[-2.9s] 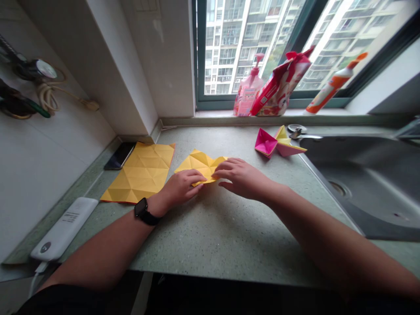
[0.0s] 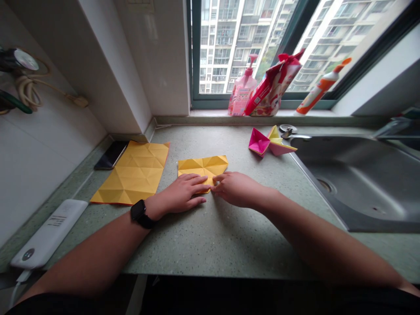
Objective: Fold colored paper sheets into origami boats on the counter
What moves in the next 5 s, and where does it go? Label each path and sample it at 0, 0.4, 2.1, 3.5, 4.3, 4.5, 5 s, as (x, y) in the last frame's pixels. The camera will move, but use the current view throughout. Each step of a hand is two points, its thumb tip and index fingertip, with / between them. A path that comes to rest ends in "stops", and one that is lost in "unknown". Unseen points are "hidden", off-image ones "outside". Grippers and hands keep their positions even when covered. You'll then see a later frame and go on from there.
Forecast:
left hand: (205, 200)/(210, 191) (206, 202)/(211, 192) (205, 204)/(208, 196) (203, 202)/(208, 189) (203, 201)/(211, 187) (203, 200)/(210, 184) (187, 186)/(195, 184)

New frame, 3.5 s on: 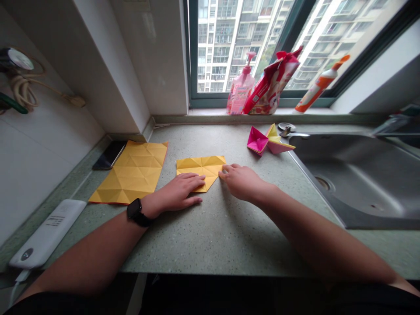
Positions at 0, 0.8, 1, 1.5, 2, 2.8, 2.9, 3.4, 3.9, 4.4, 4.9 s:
left hand: (202, 201)/(206, 187) (202, 200)/(209, 185) (201, 198)/(209, 183) (185, 185)/(193, 183) (191, 181)/(197, 169) (193, 180)/(196, 171) (187, 176)/(193, 171) (192, 182)/(200, 179) (200, 198)/(204, 192) (203, 208)/(208, 196) (198, 198)/(199, 194)
right hand: (228, 179)/(221, 179) (220, 182)/(208, 183) (217, 186)/(209, 188) (217, 186)/(211, 190) (217, 188)/(209, 192) (213, 189)/(203, 190) (212, 189)/(203, 191) (212, 189)/(203, 189) stops

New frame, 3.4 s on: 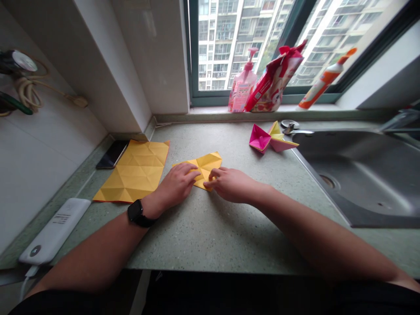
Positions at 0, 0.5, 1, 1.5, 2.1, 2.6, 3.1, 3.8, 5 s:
folded yellow origami paper: (203, 169) (201, 168) (201, 168) (201, 169) (201, 170) (201, 169) (201, 168) (203, 170) (205, 189)
left hand: (194, 181)/(202, 177) (202, 197)/(206, 190) (205, 206)/(210, 194) (200, 196)/(201, 193) (186, 183)/(180, 184) (182, 173)/(178, 171) (204, 200)/(210, 190) (198, 189)/(198, 185) (202, 184)/(202, 181)
right hand: (214, 188)/(205, 188) (215, 185)/(206, 186) (216, 186)/(207, 188) (215, 185)/(207, 187) (214, 185)/(207, 187) (215, 186)/(206, 186) (215, 174)/(207, 171) (217, 185)/(217, 187) (214, 181)/(212, 184)

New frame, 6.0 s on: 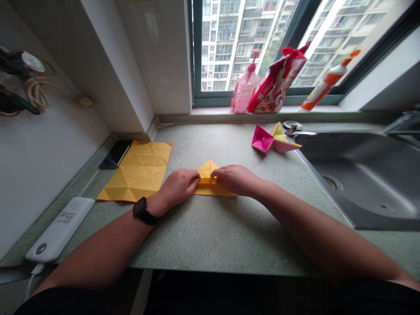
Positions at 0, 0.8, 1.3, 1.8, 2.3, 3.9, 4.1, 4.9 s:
left hand: (197, 181)/(199, 184) (189, 176)/(196, 175) (196, 182)/(205, 179) (203, 189)/(209, 186) (204, 190)/(213, 184) (203, 191)/(210, 185) (204, 191)/(210, 185) (202, 188)/(205, 186)
right hand: (218, 181)/(213, 181) (218, 175)/(213, 173) (218, 173)/(213, 172) (217, 178)/(211, 181) (218, 188)/(213, 188) (246, 176)/(247, 181) unknown

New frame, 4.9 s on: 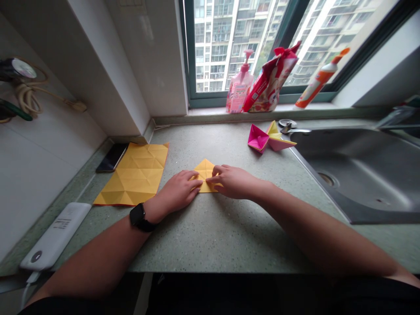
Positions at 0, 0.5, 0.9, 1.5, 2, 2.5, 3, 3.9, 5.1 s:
folded yellow origami paper: (205, 177) (203, 177) (202, 178) (203, 178) (203, 177) (204, 176) (205, 170) (211, 164) (201, 174)
left hand: (199, 189)/(203, 186) (189, 184)/(185, 188) (184, 185)/(180, 190) (182, 179)/(185, 177) (196, 198)/(196, 187) (190, 193)/(192, 190) (185, 173)/(186, 175) (200, 190)/(206, 176) (186, 176)/(194, 176)
right hand: (213, 187)/(207, 185) (214, 188)/(207, 186) (214, 188)/(207, 185) (216, 191)/(206, 185) (215, 190)/(209, 186) (215, 184)/(217, 186) (214, 178)/(213, 173) (215, 162)/(209, 163) (212, 179)/(202, 169)

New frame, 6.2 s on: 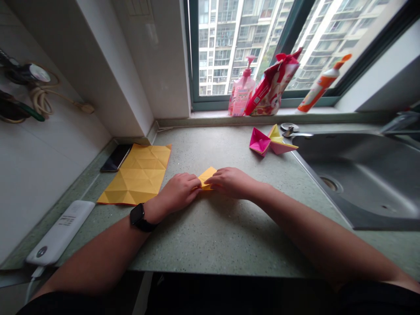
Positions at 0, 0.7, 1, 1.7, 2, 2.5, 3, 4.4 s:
left hand: (200, 191)/(198, 192) (190, 180)/(195, 180) (187, 179)/(195, 176) (200, 192)/(208, 188) (200, 193)/(210, 189) stops
right hand: (213, 187)/(206, 188) (221, 175)/(211, 172) (221, 175)/(212, 172) (220, 176)/(212, 175) (216, 185)/(210, 188) (215, 188)/(211, 192) (215, 188)/(213, 192) (241, 183)/(242, 186)

